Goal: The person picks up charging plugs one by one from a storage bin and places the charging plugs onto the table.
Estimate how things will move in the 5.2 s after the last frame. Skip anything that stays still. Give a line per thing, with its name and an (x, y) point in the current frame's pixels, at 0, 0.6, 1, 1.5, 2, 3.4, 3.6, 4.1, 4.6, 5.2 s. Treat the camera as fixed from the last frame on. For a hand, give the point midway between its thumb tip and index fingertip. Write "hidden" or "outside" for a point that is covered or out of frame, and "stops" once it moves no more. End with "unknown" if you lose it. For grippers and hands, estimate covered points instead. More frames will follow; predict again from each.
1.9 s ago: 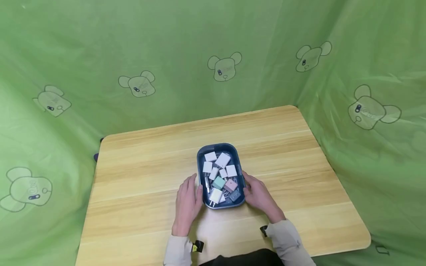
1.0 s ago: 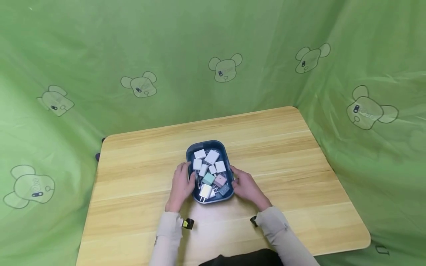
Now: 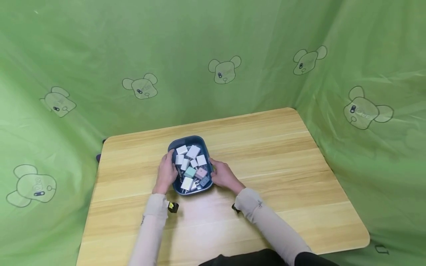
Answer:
dark blue storage bin: (190, 166) (184, 163) stops
large white charging plug: (193, 152) (193, 152) (193, 152) (193, 152) (193, 152) (177, 148) (176, 149) (177, 145) (182, 134) (204, 126)
left hand: (185, 156) (179, 155) (175, 152) stops
right hand: (221, 166) (214, 163) (211, 161) (210, 158) (198, 146) (190, 149) (189, 149) (189, 148) (192, 135) (212, 128)

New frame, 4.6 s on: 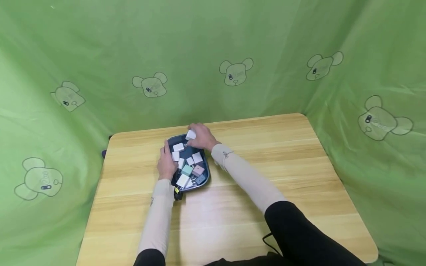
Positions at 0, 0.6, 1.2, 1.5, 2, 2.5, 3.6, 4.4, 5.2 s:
large white charging plug: (191, 135) (212, 128) (218, 137) stops
right hand: (199, 136) (220, 130) (227, 139) (227, 141) (229, 140) (231, 141) (199, 151) (204, 161) (204, 159)

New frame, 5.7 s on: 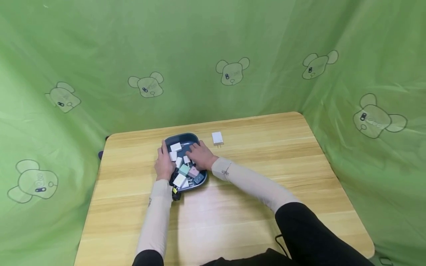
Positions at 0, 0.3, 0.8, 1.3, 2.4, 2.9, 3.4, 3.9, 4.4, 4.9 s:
white charging plug: hidden hidden (193, 142) (203, 130) (227, 129) (232, 133) (234, 134) stops
right hand: (202, 160) (201, 156) (201, 143) (212, 130) (237, 128) (243, 136) (243, 139) (243, 140) (236, 127) (210, 127)

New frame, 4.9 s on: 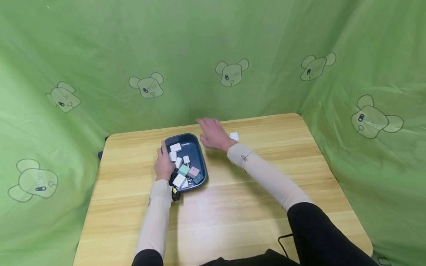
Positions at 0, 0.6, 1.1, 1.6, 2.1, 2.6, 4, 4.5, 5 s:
right hand: (209, 128) (192, 147) (189, 158) (188, 163) (186, 162) (186, 162) (188, 159) (191, 152) (188, 153)

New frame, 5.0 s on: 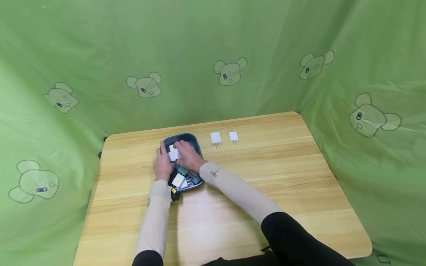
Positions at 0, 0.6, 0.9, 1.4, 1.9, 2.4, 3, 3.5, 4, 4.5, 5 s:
white charging plug: (177, 154) (180, 149) (188, 146) (207, 135) (226, 127) (239, 131) (243, 135) (244, 135) (246, 135) stops
right hand: (187, 153) (190, 148) (197, 145) (215, 135) (234, 127) (247, 130) (252, 134) (255, 136) (256, 134) (225, 128) (193, 159)

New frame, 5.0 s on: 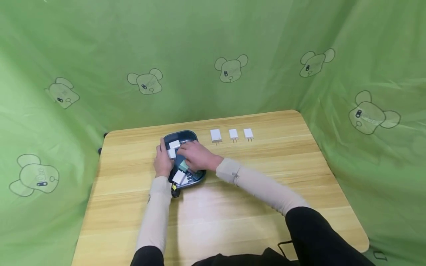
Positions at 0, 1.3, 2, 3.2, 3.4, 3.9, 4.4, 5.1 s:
white charging plug: (179, 177) (175, 177) (176, 170) (197, 145) (206, 140) (224, 131) (242, 125) (259, 129)
right hand: (193, 156) (186, 181) (188, 177) (206, 146) (214, 141) (232, 132) (251, 127) (268, 129)

